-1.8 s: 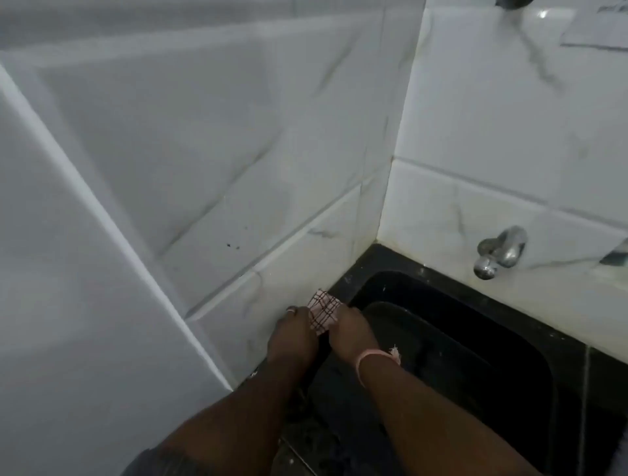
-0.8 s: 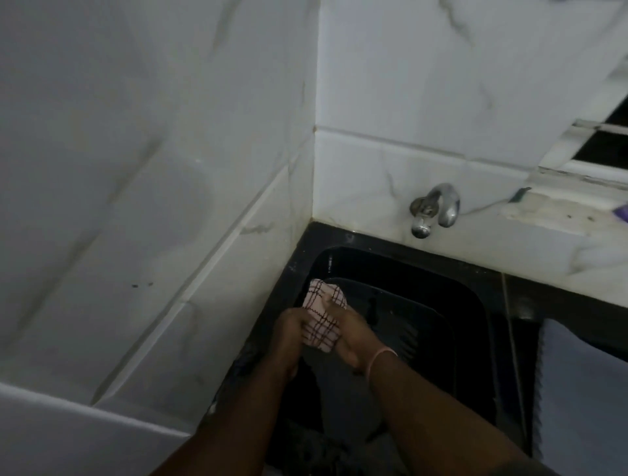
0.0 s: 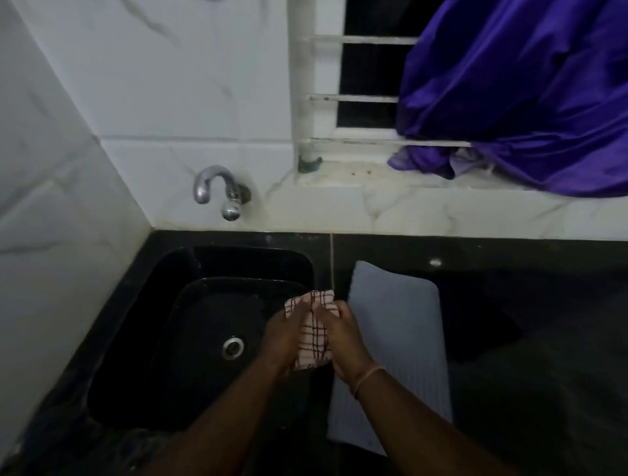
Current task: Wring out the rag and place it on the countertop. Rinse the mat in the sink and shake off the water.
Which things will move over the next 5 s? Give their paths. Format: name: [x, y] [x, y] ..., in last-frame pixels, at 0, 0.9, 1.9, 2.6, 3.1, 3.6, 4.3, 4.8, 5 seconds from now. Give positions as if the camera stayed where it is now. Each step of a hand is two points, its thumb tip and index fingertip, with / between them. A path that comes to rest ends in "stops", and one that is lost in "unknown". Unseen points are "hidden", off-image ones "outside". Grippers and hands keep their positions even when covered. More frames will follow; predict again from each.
checkered rag: [312, 330] [437, 409] [584, 398] [548, 384] stops
gray ribbed silicone mat: [394, 351] [394, 351] [394, 351] [396, 363] [395, 363] [396, 362] [402, 365] [400, 363] [386, 365]
left hand: [308, 300]/[318, 310] [404, 378]/[415, 378] [412, 328]/[415, 328] [382, 326]/[381, 347] [379, 323]/[387, 339] [368, 321]/[373, 324] [400, 335]/[387, 350] [364, 340]/[367, 348] [327, 343]/[326, 340]
right hand: [314, 306]/[315, 305] [436, 380]/[426, 375] [474, 352]/[491, 334] [440, 347]/[439, 349] [443, 344]/[438, 345] [438, 342]/[432, 343] [429, 341]/[429, 336] [430, 350]/[432, 343] [441, 350]/[437, 350]

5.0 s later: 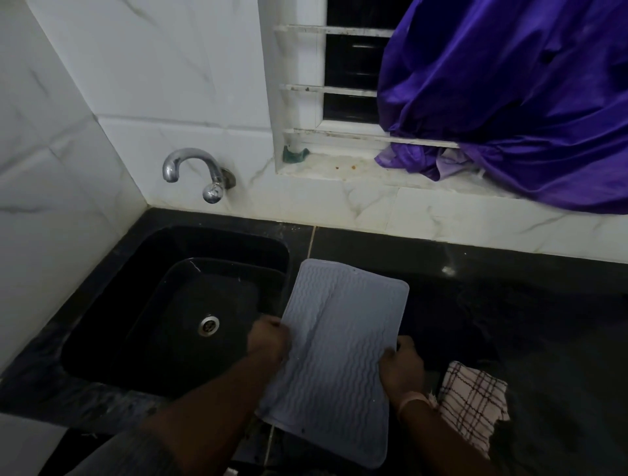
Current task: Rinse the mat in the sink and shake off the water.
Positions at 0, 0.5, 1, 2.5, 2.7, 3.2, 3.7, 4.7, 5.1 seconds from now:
gray ribbed silicone mat: [339, 359] [322, 350] [299, 340] [304, 301] [329, 316] [344, 343] [340, 347] [319, 318] [339, 338]
left hand: [282, 329]/[283, 327] [266, 349]/[265, 347] [260, 355]/[262, 351] [266, 321]/[271, 321] [266, 326]/[269, 320] [281, 332]/[285, 329] [275, 335]/[272, 313] [275, 329]/[276, 318] [273, 333]/[277, 316]
right hand: [392, 351]/[388, 350] [374, 322]/[367, 315] [315, 268]/[310, 262] [305, 224]/[303, 208] [354, 257]/[347, 254] [395, 322]/[391, 310] [376, 298]/[394, 297] [325, 253]/[319, 230] [371, 280]/[373, 268]

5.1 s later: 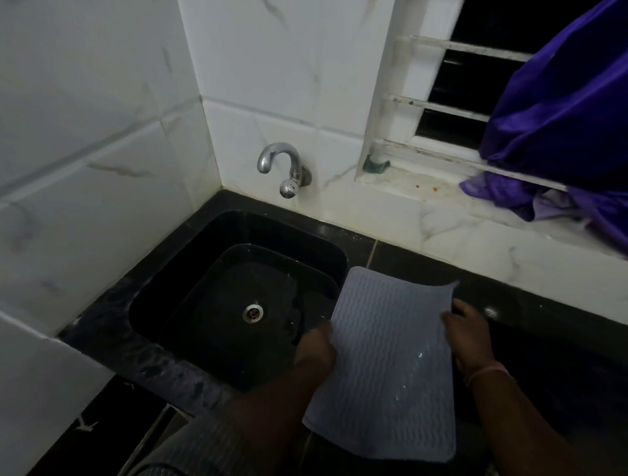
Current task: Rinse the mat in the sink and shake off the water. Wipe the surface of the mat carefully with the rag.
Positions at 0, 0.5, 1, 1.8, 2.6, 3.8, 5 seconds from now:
checkered rag: [555, 465] [555, 465] [555, 465] outside [365, 344] [327, 426] [335, 428]
gray ribbed silicone mat: [389, 363] [391, 369] [393, 369] [397, 374] [404, 367] stops
left hand: [323, 340]/[328, 324] [330, 344]/[333, 344] [329, 347]/[337, 344] [328, 361]/[336, 349] [324, 375]/[332, 345] [325, 385]/[334, 341] [322, 376]/[320, 373]
right hand: [439, 313]/[442, 301] [459, 374]/[456, 371] [465, 384]/[464, 385] [489, 436]/[533, 444] [352, 356]/[361, 330] [329, 437]/[322, 431] [324, 446]/[320, 440]

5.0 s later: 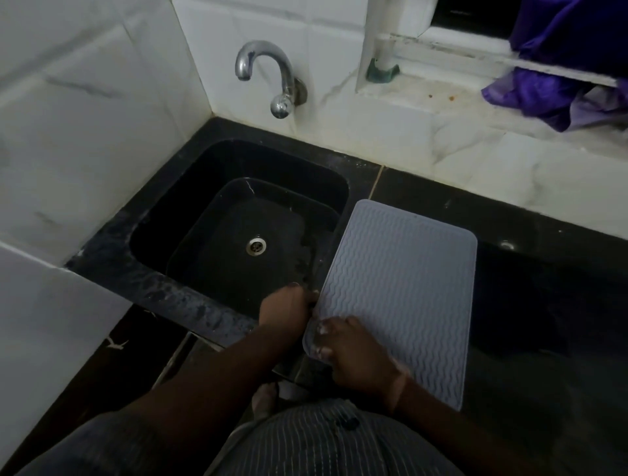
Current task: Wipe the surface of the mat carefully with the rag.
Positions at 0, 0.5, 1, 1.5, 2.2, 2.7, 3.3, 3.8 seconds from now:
checkered rag: [324, 342] [342, 301] [323, 350] [326, 318] [331, 310] [329, 318] [338, 293] [347, 264]
left hand: [318, 299]/[317, 297] [304, 326]/[314, 318] [307, 332]/[305, 334] [302, 330]/[304, 332] [303, 321]/[309, 319] [308, 322]/[312, 322] [313, 318]/[321, 303] [322, 307]/[322, 301]
right hand: [318, 358]/[315, 354] [345, 306]/[331, 301] [322, 359]/[312, 333] [344, 320]/[332, 318] [343, 313]/[332, 311] [344, 331]/[319, 324] [347, 294]/[328, 285] [350, 268]/[340, 258]

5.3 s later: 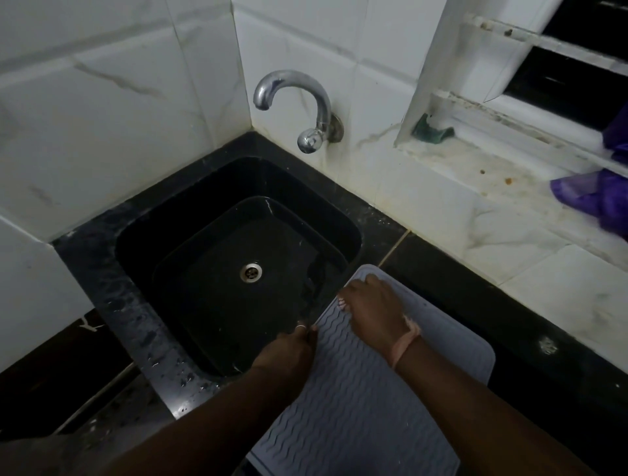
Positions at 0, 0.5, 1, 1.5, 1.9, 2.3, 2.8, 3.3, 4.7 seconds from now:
checkered rag: [342, 304] [331, 314] [341, 297] [360, 285] [347, 308] [355, 291] [335, 325] [291, 380] [302, 409]
left hand: [305, 352]/[313, 325] [317, 347]/[316, 325] [306, 352]/[310, 327] [299, 350]/[308, 328] [299, 350]/[312, 325] [316, 359]/[317, 331] [290, 351]/[315, 327] [285, 359]/[315, 327] [257, 387]/[270, 385]
right hand: [347, 309]/[341, 296] [341, 322]/[332, 304] [347, 303]/[338, 291] [366, 296]/[362, 284] [353, 312]/[347, 298] [364, 295]/[360, 282] [339, 326]/[334, 317] [296, 396]/[291, 384] [291, 410]/[295, 397]

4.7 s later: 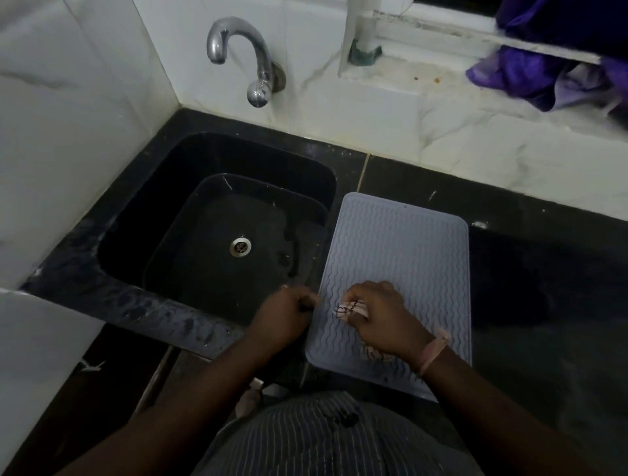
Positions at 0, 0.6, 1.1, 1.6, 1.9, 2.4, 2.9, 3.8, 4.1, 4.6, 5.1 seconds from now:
checkered rag: [353, 312] [338, 343] [329, 353] [328, 354] [341, 304] [334, 310] [336, 319] [347, 272] [349, 245] [355, 223] [355, 219]
left hand: [310, 314]/[321, 307] [318, 353]/[326, 310] [317, 350]/[326, 310] [318, 353]/[325, 311] [321, 358]/[325, 312] [320, 358]/[325, 313] [329, 325]/[321, 321] [330, 304]/[335, 263] [333, 288]/[333, 258] [334, 284]/[340, 231] [335, 281]/[341, 230]
right hand: [345, 317]/[343, 307] [336, 347]/[323, 335] [327, 347]/[325, 337] [324, 343]/[326, 335] [339, 306]/[342, 299] [334, 308]/[337, 298] [340, 318]/[342, 316] [343, 269]/[348, 269] [347, 242]/[351, 238] [353, 218]/[357, 215] [353, 215]/[355, 213]

